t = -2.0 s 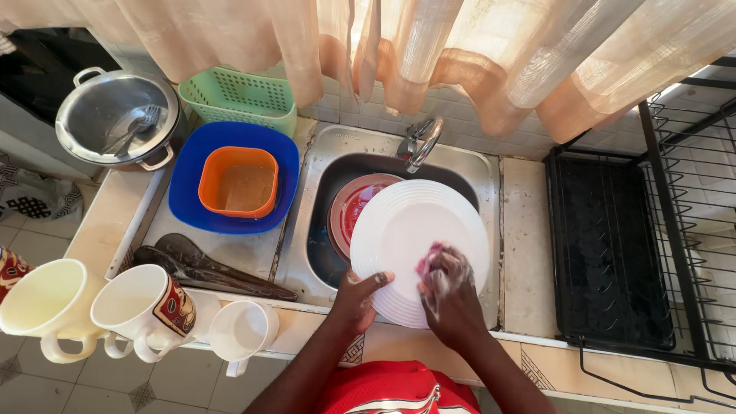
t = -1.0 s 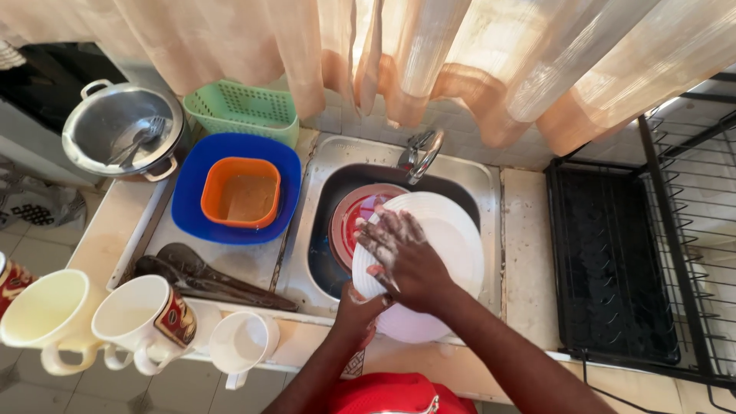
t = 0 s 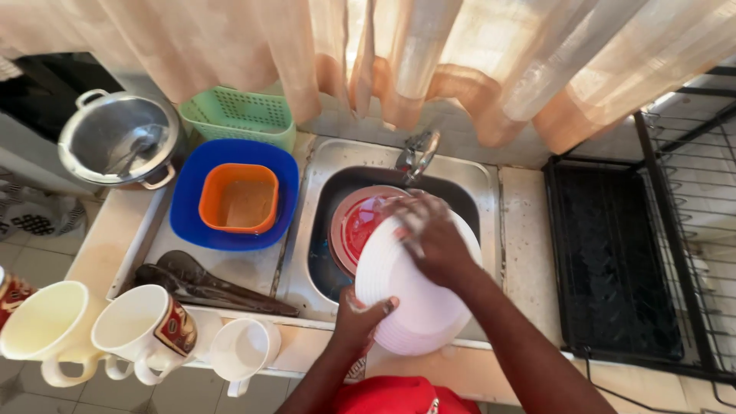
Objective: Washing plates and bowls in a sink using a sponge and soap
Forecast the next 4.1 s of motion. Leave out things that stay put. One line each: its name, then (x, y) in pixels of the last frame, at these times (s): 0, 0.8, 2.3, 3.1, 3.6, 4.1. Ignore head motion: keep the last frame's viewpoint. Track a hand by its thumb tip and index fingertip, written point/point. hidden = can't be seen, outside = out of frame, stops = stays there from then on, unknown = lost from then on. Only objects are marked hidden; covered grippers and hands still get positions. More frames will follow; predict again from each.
white plate: (417, 277) (421, 266) (421, 277) (438, 278) (452, 300) (422, 267)
pink sponge: (405, 221) (483, 221) hidden (465, 215) (468, 220) (471, 226)
left hand: (397, 300)/(392, 291) (401, 293)/(378, 282) (396, 288)/(387, 268) (406, 290)/(403, 262) (417, 300)/(409, 273) (394, 277)/(382, 259)
right hand: (398, 232)/(387, 211) (483, 214)/(486, 219) (458, 220)/(447, 200) (446, 215)/(447, 197) (373, 274)/(384, 267) (467, 226)/(468, 196)

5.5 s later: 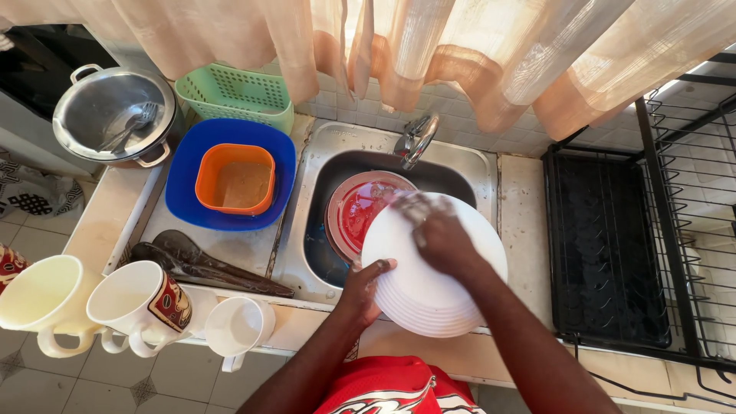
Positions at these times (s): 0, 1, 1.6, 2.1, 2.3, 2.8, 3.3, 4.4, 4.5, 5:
white plate: (435, 265) (431, 269) (424, 252) (420, 248) (419, 250) (420, 245) (424, 249) (429, 257) stops
pink sponge: (406, 206) (425, 211) (456, 220) (400, 263) (442, 256) (402, 237) (404, 198) (389, 267) (387, 252) (426, 204)
left hand: (400, 264)/(392, 244) (404, 286)/(396, 256) (397, 268)/(391, 243) (386, 269)/(389, 241) (388, 267)/(384, 243) (392, 270)/(390, 250) (394, 273)/(390, 248) (394, 280)/(394, 263) (399, 286)/(399, 259) (396, 283)/(394, 252)
right hand: (414, 228)/(399, 210) (421, 227)/(429, 208) (447, 230)/(457, 201) (388, 287)/(388, 245) (433, 274)/(434, 241) (388, 263)/(393, 228) (397, 202)/(395, 189) (375, 278)/(371, 242) (375, 263)/(372, 232) (414, 211)/(422, 193)

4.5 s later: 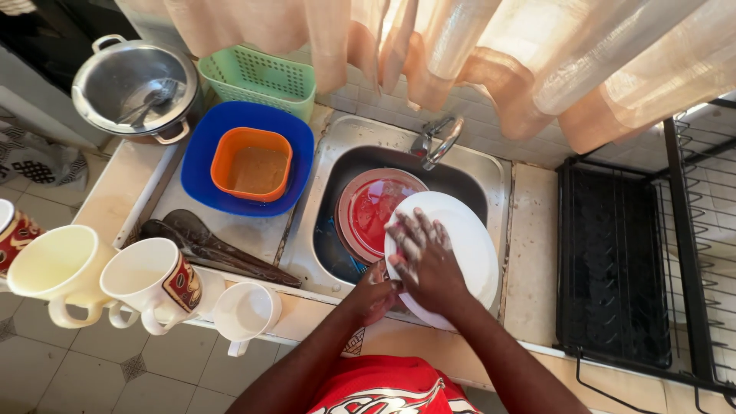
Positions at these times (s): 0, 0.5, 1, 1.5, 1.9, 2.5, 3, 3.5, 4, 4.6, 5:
white plate: (442, 260) (440, 256) (449, 256) (473, 247) (466, 272) (456, 263) (439, 246) (433, 240) (432, 242) (445, 254) (441, 251)
pink sponge: (401, 250) (442, 205) (520, 241) (575, 264) (584, 268) (557, 234) (482, 244) (452, 263) (448, 269) (462, 219) (480, 248)
left hand: (409, 285)/(411, 257) (406, 281)/(406, 250) (407, 273)/(408, 242) (384, 240)/(407, 234) (392, 274)/(402, 240) (398, 271)/(400, 250) (402, 279)/(399, 257) (402, 277)/(397, 254) (404, 279)/(399, 254) (408, 294)/(409, 269) (412, 284)/(409, 261)
right hand: (388, 259)/(387, 228) (430, 211)/(439, 193) (503, 230)/(502, 235) (567, 235)/(554, 254) (590, 246)/(555, 259) (542, 234)/(568, 224) (483, 244)/(487, 240) (454, 270)/(456, 268) (453, 279)/(450, 270) (463, 223)/(461, 215) (482, 257)/(483, 248)

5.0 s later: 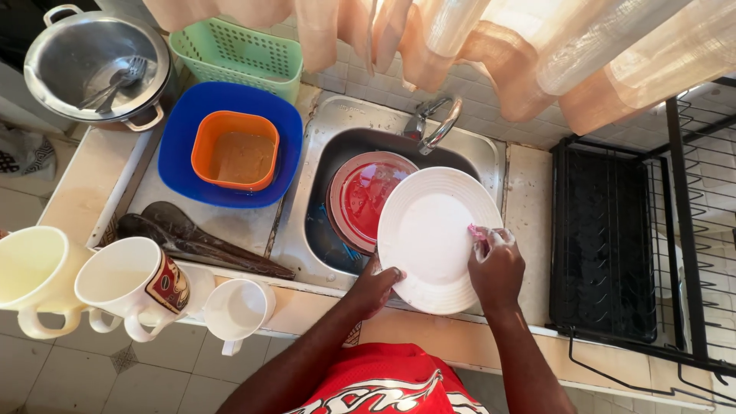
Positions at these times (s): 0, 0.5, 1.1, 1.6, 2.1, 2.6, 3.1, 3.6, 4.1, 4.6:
white plate: (440, 240) (450, 251) (433, 230) (433, 232) (434, 233) (446, 247) (443, 245) (431, 229) (439, 232) (450, 249)
pink sponge: (477, 235) (434, 206) (428, 291) (405, 285) (467, 277) (444, 194) (396, 226) (423, 280) (517, 259) (517, 292)
left hand: (411, 275)/(407, 251) (406, 282)/(407, 259) (389, 271)/(387, 244) (389, 268)/(386, 243) (390, 270)/(388, 238) (395, 280)/(398, 249) (393, 279)/(397, 252) (386, 267)/(386, 235) (391, 265)/(390, 237) (396, 271)/(396, 239)
right hand: (479, 243)/(481, 234) (436, 220)/(434, 204) (443, 299)/(425, 295) (422, 298)/(402, 291) (481, 285)/(457, 282) (455, 212)/(438, 193) (393, 248)/(385, 237) (428, 286)/(423, 275) (522, 251)/(513, 238) (508, 287)/(500, 261)

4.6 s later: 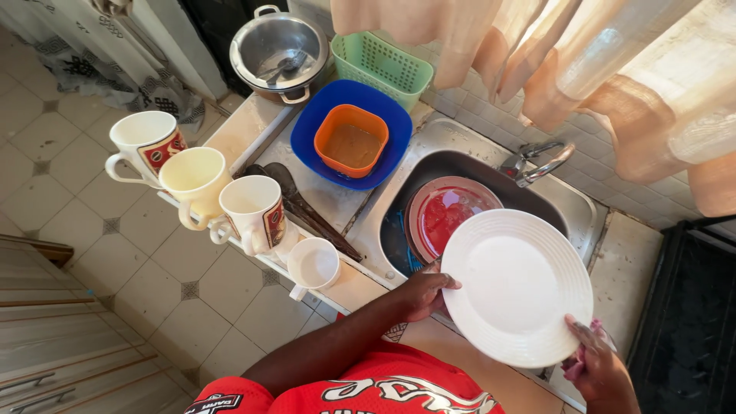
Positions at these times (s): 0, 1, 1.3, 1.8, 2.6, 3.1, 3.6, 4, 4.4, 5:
white plate: (516, 287) (496, 265) (501, 262) (511, 264) (523, 272) (541, 274) (531, 274) (526, 272) (522, 274) (517, 274)
pink sponge: (580, 360) (551, 329) (552, 328) (558, 334) (574, 345) (590, 347) (580, 346) (578, 342) (575, 343) (570, 343)
left hand: (458, 285)/(465, 259) (415, 257)/(420, 245) (414, 256)/(418, 245) (421, 258)/(425, 248) (427, 262)/(434, 257) (431, 271)/(439, 268) stops
right hand: (570, 353)/(569, 320) (547, 326)/(547, 293) (538, 331)/(550, 290) (551, 322)/(555, 301) (568, 307)/(574, 310) (590, 332)/(592, 314) (579, 308)/(594, 316) (573, 305)/(593, 316) (569, 305)/(583, 311) (565, 305)/(581, 313)

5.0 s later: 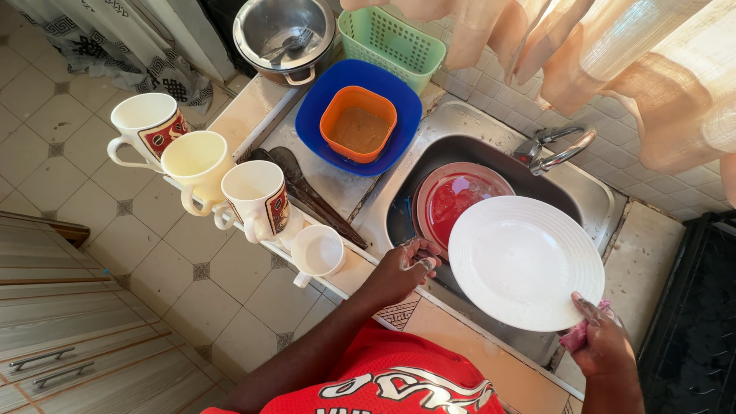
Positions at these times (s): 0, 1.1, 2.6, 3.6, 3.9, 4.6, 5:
white plate: (526, 263) (378, 137) (550, 282) (618, 288) (627, 299) (509, 256) (398, 172)
pink sponge: (577, 335) (432, 199) (602, 374) (653, 401) outside (562, 347) (448, 235)
blue bowl with nested orange bowl: (359, 121) (359, 121) (359, 121) (415, 157) (476, 201) (591, 237) (532, 236)
left hand: (431, 260)/(439, 256) (423, 263)/(428, 258) (383, 185)/(377, 180) (415, 222)/(410, 206) (443, 248)/(446, 235) (495, 281)/(500, 278) (487, 271)/(492, 282)
right hand: (574, 296)/(591, 305) (423, 167)/(441, 171) (597, 327)/(609, 344) (663, 352)/(664, 360) (674, 368)/(673, 371) (561, 305)/(575, 304) (444, 201)/(454, 203)

